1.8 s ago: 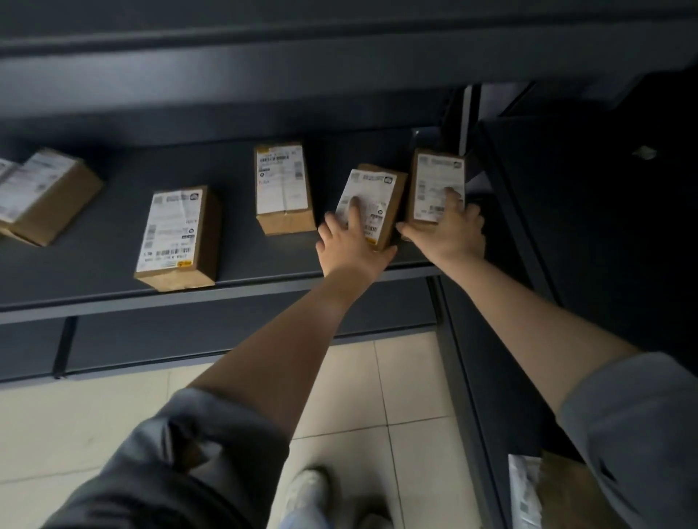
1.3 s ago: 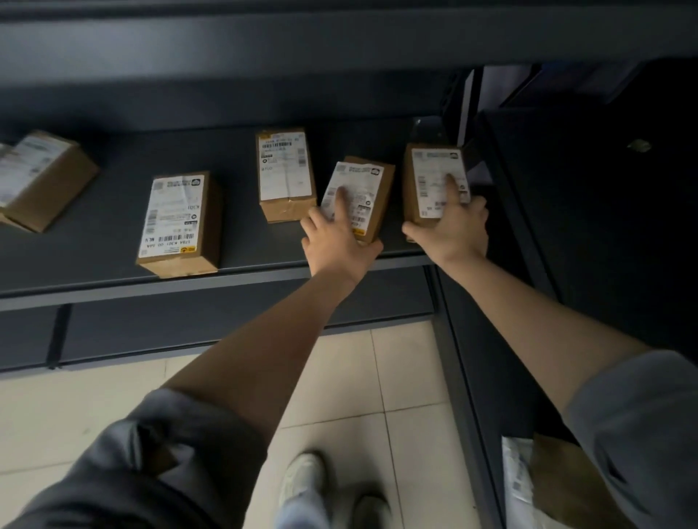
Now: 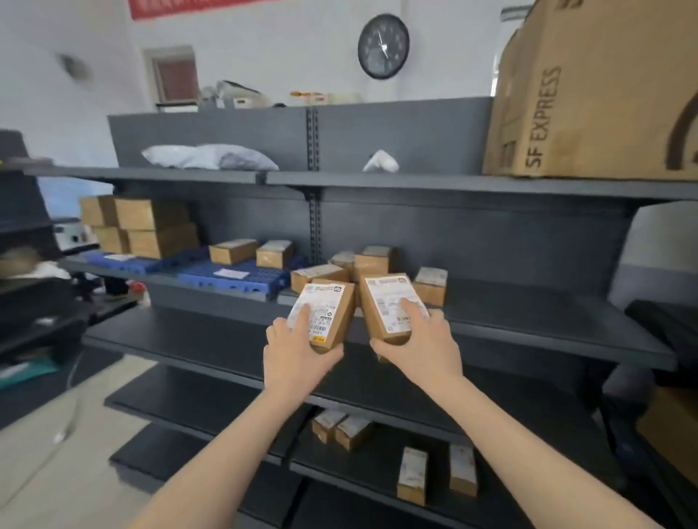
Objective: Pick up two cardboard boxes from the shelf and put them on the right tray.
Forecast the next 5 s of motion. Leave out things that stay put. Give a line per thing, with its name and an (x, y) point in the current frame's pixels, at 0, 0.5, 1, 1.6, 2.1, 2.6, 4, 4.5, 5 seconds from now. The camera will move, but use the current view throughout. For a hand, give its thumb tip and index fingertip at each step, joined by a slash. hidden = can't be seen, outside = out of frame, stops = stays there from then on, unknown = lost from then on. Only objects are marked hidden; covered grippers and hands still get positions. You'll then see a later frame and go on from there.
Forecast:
small cardboard box with white label: (324, 312) (102, 254) (140, 239) (214, 227) (232, 231) (227, 233) stops
small cardboard box with white label: (390, 307) (200, 242) (221, 229) (271, 223) (275, 234) (279, 238) stops
left hand: (343, 340)/(303, 298) (112, 273)/(64, 239) (149, 249)/(115, 225) (213, 234)/(201, 219) (229, 229)/(218, 217) (240, 223)/(238, 206) (531, 291)/(524, 265) (504, 278)/(492, 259) (496, 375)/(478, 358)
right hand: (370, 337)/(403, 295) (166, 269)/(210, 230) (199, 242)/(228, 218) (246, 229)/(271, 215) (243, 236)/(276, 225) (255, 225)/(286, 211) (571, 324)/(651, 305) (555, 291)/(599, 277) (545, 378)/(564, 365)

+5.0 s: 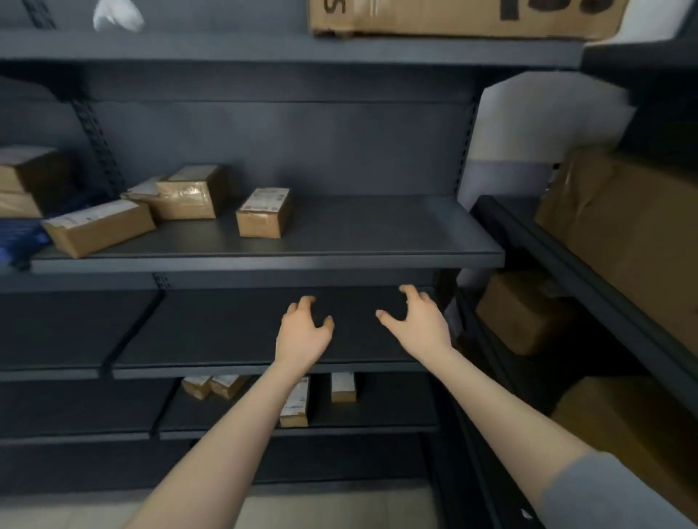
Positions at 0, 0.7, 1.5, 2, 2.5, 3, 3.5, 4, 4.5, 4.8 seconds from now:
small cardboard box with white label: (296, 402) (296, 402) (299, 395) (263, 404) (99, 510) outside outside outside outside outside
small cardboard box with white label: (344, 387) (344, 387) (340, 375) (320, 376) (166, 450) outside outside outside outside (5, 132)
left hand: (329, 314)/(313, 296) (315, 399)/(303, 385) (309, 401)/(295, 382) (276, 409)/(259, 392) (123, 505)/(82, 508) outside outside outside outside outside
right hand: (379, 307)/(402, 284) (345, 398)/(357, 379) (328, 390)/(342, 369) (313, 392)/(324, 370) (161, 473)/(167, 433) outside outside outside outside outside

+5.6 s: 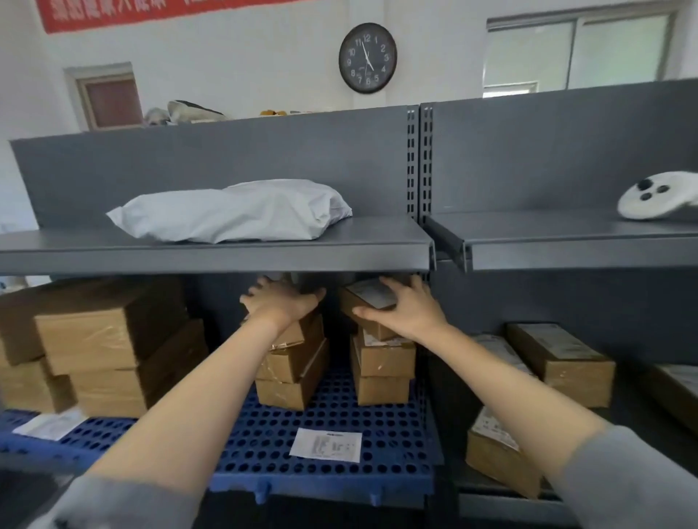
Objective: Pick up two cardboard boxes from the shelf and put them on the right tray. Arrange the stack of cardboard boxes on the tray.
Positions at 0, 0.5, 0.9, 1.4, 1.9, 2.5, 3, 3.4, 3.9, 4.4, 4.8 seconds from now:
small cardboard box with white label: (290, 356) (290, 356) (290, 356) (290, 356) (290, 356) (287, 362) (287, 360) (282, 355) (279, 362) (272, 368) (271, 365)
small cardboard box with white label: (286, 322) (287, 319) (281, 320) (271, 321) (271, 321) (265, 318) (268, 316) (272, 313) (272, 318) (269, 320) (261, 321)
small cardboard box with white label: (373, 307) (379, 304) (395, 307) (387, 307) stops
left hand: (325, 288)/(282, 275) (320, 287)/(284, 269) (282, 302)/(254, 292) (240, 369)/(207, 349) (252, 378)/(221, 352) (255, 341)/(258, 323) (257, 337)/(255, 317) (243, 320)/(251, 312) (248, 330)/(262, 315) (246, 335)/(251, 317) (237, 329)/(223, 313)
right hand: (355, 308)/(381, 275) (355, 305)/(383, 270) (318, 323)/(346, 285) (277, 384)/(302, 328) (286, 376)/(324, 326) (253, 375)/(300, 329) (260, 385)/(308, 338) (265, 375)/(308, 322) (246, 389)/(296, 328) (244, 404)/(298, 328) (272, 392)/(315, 328)

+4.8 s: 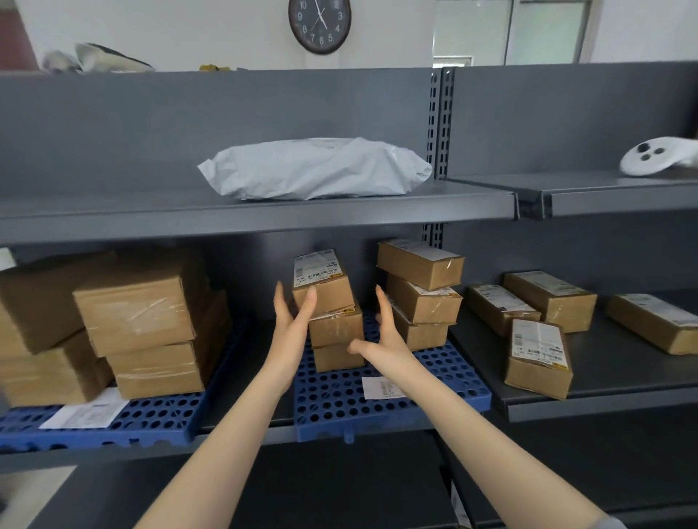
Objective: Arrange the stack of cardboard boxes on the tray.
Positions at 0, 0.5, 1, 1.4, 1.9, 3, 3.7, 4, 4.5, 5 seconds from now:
small cardboard box with white label: (424, 299) (424, 299) (424, 299) (433, 305) (424, 308) (424, 318) (420, 312) stops
left hand: (315, 288)/(280, 277) (366, 292)/(355, 269) (447, 275)/(407, 257) (464, 272)/(416, 261) (392, 271)/(384, 293) (402, 270)/(419, 291) (393, 279)/(393, 291) (395, 294)/(378, 298) (418, 332)/(392, 298) (129, 446)/(115, 373)
right hand: (348, 345)/(376, 283) (402, 320)/(410, 282) (469, 269)/(487, 256) (452, 277)/(459, 260) (473, 259)/(449, 276) (457, 266)/(432, 282) (468, 267)/(453, 282) (466, 283)/(463, 280) (461, 338)/(472, 292) (232, 434)/(254, 365)

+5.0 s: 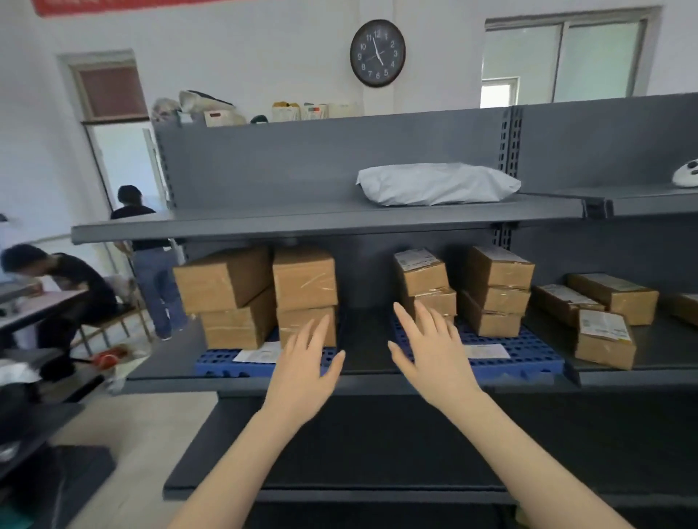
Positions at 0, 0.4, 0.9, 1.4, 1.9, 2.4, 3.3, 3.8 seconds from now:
left hand: (342, 347)/(325, 308) (268, 354)/(248, 328) (285, 304)/(272, 285) (282, 301)/(272, 284) (292, 303)/(274, 283) (245, 340)/(239, 317) (201, 298)/(201, 283) (193, 302)/(189, 292)
right hand: (393, 352)/(402, 311) (327, 335)/(349, 296) (313, 327)/(336, 292) (302, 326)/(331, 288) (307, 321)/(334, 283) (271, 338)/(285, 299) (237, 305)/(256, 285) (227, 309)/(249, 287)

